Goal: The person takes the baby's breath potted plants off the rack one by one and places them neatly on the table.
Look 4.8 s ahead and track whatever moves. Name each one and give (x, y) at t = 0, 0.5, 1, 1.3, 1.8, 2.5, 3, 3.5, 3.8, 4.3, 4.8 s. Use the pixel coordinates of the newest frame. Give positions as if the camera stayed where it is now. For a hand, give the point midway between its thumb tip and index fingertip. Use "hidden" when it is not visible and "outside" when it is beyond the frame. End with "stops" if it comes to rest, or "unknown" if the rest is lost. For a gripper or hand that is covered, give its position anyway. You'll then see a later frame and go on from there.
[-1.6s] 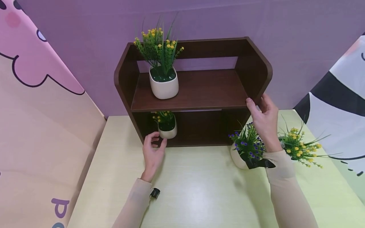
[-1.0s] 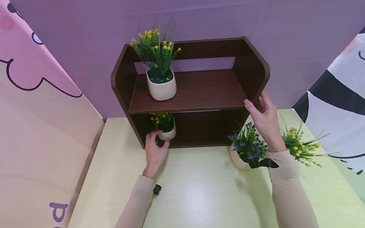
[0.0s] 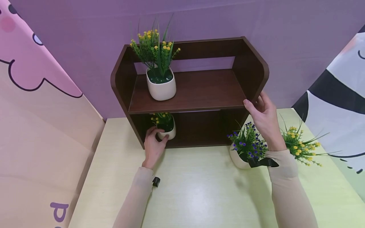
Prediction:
small yellow baby's breath plant in white pot: (165, 127) (165, 127) (168, 128) (171, 129) (178, 134) (189, 145) (199, 150) (203, 153) stops
left hand: (173, 133) (174, 134) (176, 136) (180, 139) (185, 146) (195, 157) (204, 164) (209, 166) (211, 166) (211, 165) (202, 160)

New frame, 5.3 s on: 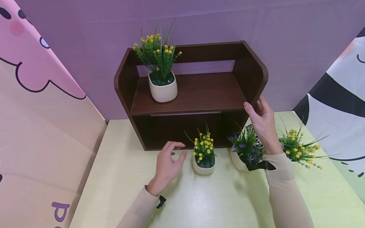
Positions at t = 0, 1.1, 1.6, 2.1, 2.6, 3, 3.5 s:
left hand: (192, 148) (176, 114) (166, 101) (165, 91) (168, 88) stops

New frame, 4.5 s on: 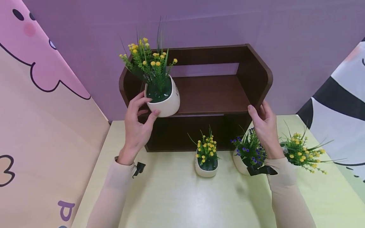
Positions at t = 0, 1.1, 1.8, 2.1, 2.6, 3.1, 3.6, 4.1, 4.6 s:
bushy yellow baby's breath plant in white pot: (158, 82) (175, 119) (162, 136) (160, 140) (159, 142) (159, 145) (161, 150) (164, 154) (165, 154)
left hand: (163, 106) (173, 140) (165, 155) (162, 158) (162, 161) (162, 162) (164, 166) (167, 168) (168, 169)

